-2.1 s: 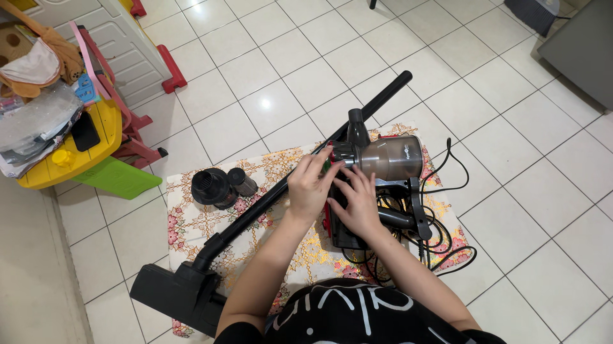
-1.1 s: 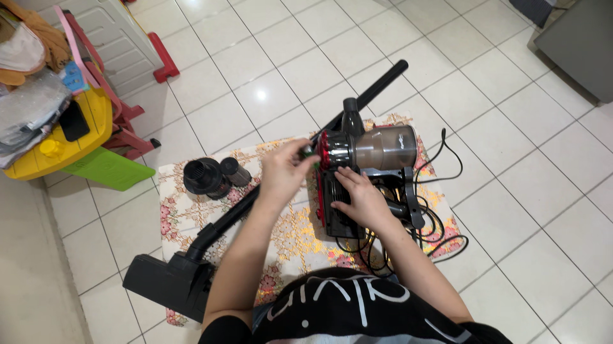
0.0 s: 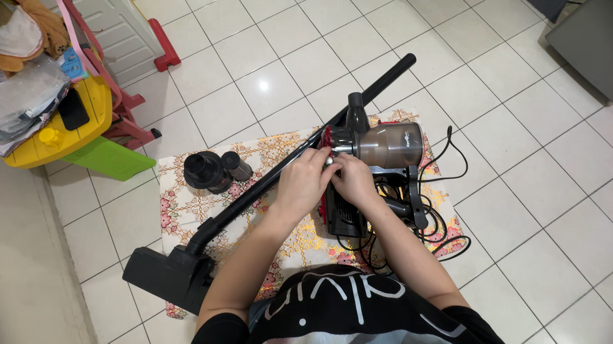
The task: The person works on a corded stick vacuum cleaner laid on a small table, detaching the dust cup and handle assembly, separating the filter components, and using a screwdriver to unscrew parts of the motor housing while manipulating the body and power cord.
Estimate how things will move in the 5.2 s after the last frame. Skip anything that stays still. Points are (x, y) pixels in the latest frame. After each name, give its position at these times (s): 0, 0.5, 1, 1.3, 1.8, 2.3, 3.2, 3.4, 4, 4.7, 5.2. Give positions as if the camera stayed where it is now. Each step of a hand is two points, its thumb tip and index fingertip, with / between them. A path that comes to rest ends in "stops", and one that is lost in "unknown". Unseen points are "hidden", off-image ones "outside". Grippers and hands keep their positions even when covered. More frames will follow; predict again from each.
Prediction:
green-handled screwdriver: (329, 161) hidden hidden hidden (329, 170) (333, 163) (332, 162) (332, 165) (332, 167) (331, 169) (271, 176)
left hand: (335, 167)/(329, 152) (330, 169)/(334, 156) (348, 136)/(345, 148) (351, 140)/(344, 155) (331, 170)/(340, 155) (333, 168)/(338, 152) (333, 166)/(341, 146) (332, 168)/(339, 152) (346, 138)/(342, 160) (339, 166)/(340, 153) (289, 166)/(282, 151)

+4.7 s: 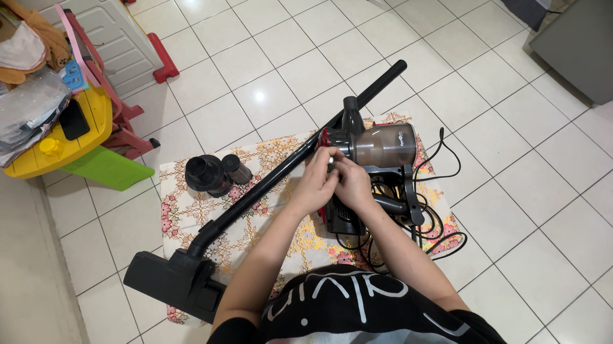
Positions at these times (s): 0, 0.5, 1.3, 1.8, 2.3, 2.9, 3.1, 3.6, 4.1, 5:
green-handled screwdriver: (330, 162) (273, 172) (293, 203) (293, 203) (293, 203) (293, 203) (293, 203) (293, 203) (293, 203) (313, 215)
left hand: (337, 167)/(338, 154) (288, 169)/(281, 154) (267, 152)/(268, 139) (263, 147)/(267, 147) (284, 155)/(285, 151) (324, 205)/(320, 199) (326, 215)/(323, 211) (327, 225)/(327, 221) (298, 198)/(292, 182) (319, 222)/(307, 208)
right hand: (327, 172)/(329, 166) (328, 181)/(326, 165) (341, 187)/(332, 170) (341, 187)/(333, 168) (337, 193)/(331, 175) (345, 231)/(334, 196) (345, 232)/(334, 196) (344, 233)/(334, 198) (346, 232)/(334, 199) (343, 237)/(332, 209)

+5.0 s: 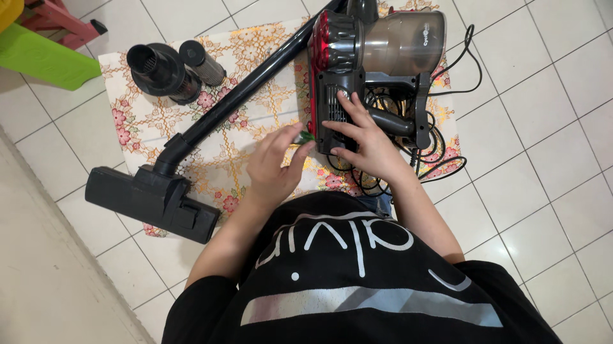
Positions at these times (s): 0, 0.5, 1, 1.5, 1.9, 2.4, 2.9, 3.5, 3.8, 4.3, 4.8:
green-handled screwdriver: (306, 138) (313, 140) (336, 149) (326, 146) (326, 141) (336, 151) (335, 150) (335, 149) (335, 149) (337, 142) (331, 143)
left hand: (310, 141)/(297, 125) (319, 145)/(309, 130) (336, 153)/(340, 133) (323, 150)/(332, 131) (329, 146)/(327, 129) (337, 151)/(341, 131) (331, 147)/(343, 132) (331, 147)/(345, 135) (338, 155)/(339, 133) (334, 147)/(335, 131) (337, 145)/(328, 128)
right hand: (335, 156)/(325, 125) (334, 156)/(324, 125) (336, 150)/(325, 128) (328, 148)/(318, 135) (328, 143)/(322, 135) (337, 139)/(330, 131) (328, 139)/(323, 131) (331, 147)/(325, 137) (331, 146)/(325, 135) (330, 147)/(327, 134) (327, 143)/(323, 130)

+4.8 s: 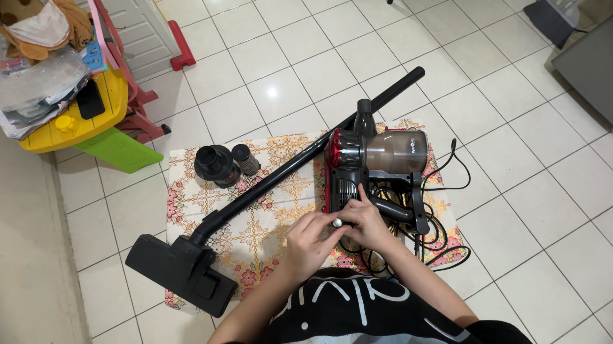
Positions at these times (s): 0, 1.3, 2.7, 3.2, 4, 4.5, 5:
green-handled screwdriver: (337, 224) (343, 220) hidden hidden (319, 191) (318, 192) (313, 194)
left hand: (345, 229)/(337, 214) (366, 224)/(360, 229) (341, 172)/(348, 182) (335, 171)/(337, 181) (328, 195)/(318, 183) (319, 196)/(318, 184) (327, 192)/(320, 182)
right hand: (337, 229)/(334, 217) (335, 236)/(335, 212) (324, 200)/(328, 198) (320, 198)/(317, 191) (323, 200)/(316, 181) (322, 201)/(314, 187) (324, 199)/(316, 186)

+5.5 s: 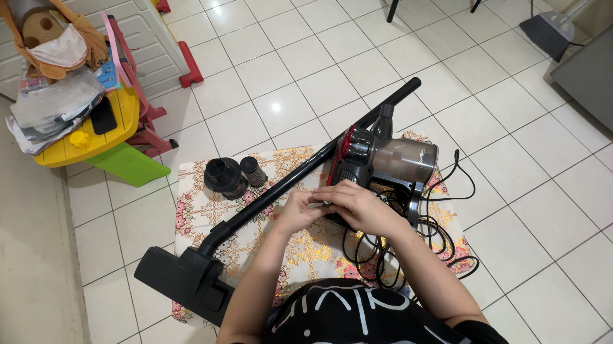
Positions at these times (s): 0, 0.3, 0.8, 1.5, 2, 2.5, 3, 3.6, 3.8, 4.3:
left hand: (336, 207)/(339, 197) (332, 206)/(331, 189) (327, 208)/(327, 197) (325, 209)/(324, 198) (327, 207)/(326, 194) (322, 210)/(327, 199) (326, 209)/(326, 195) (326, 209)/(335, 199) (332, 207)/(337, 196) (329, 205)/(325, 198)

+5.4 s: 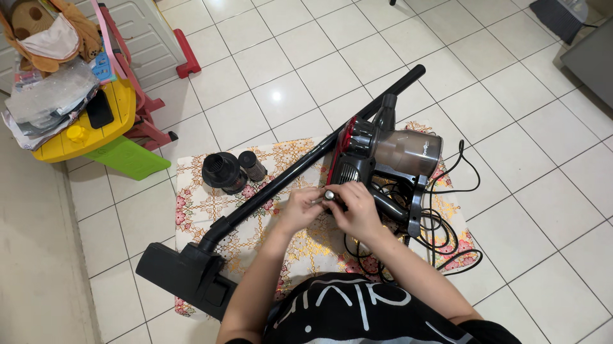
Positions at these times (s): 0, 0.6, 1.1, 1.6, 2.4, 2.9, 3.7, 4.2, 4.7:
left hand: (330, 200)/(335, 189) (336, 202)/(338, 187) (328, 200)/(323, 196) (329, 202)/(330, 191) (332, 200)/(333, 183) (342, 182)/(344, 197) (336, 181)/(341, 195) (344, 184)/(344, 194) (342, 184)/(345, 200)
right hand: (327, 203)/(328, 189) (333, 203)/(321, 190) (329, 203)/(324, 189) (330, 203)/(321, 188) (331, 203)/(334, 179) (328, 222)/(331, 184) stops

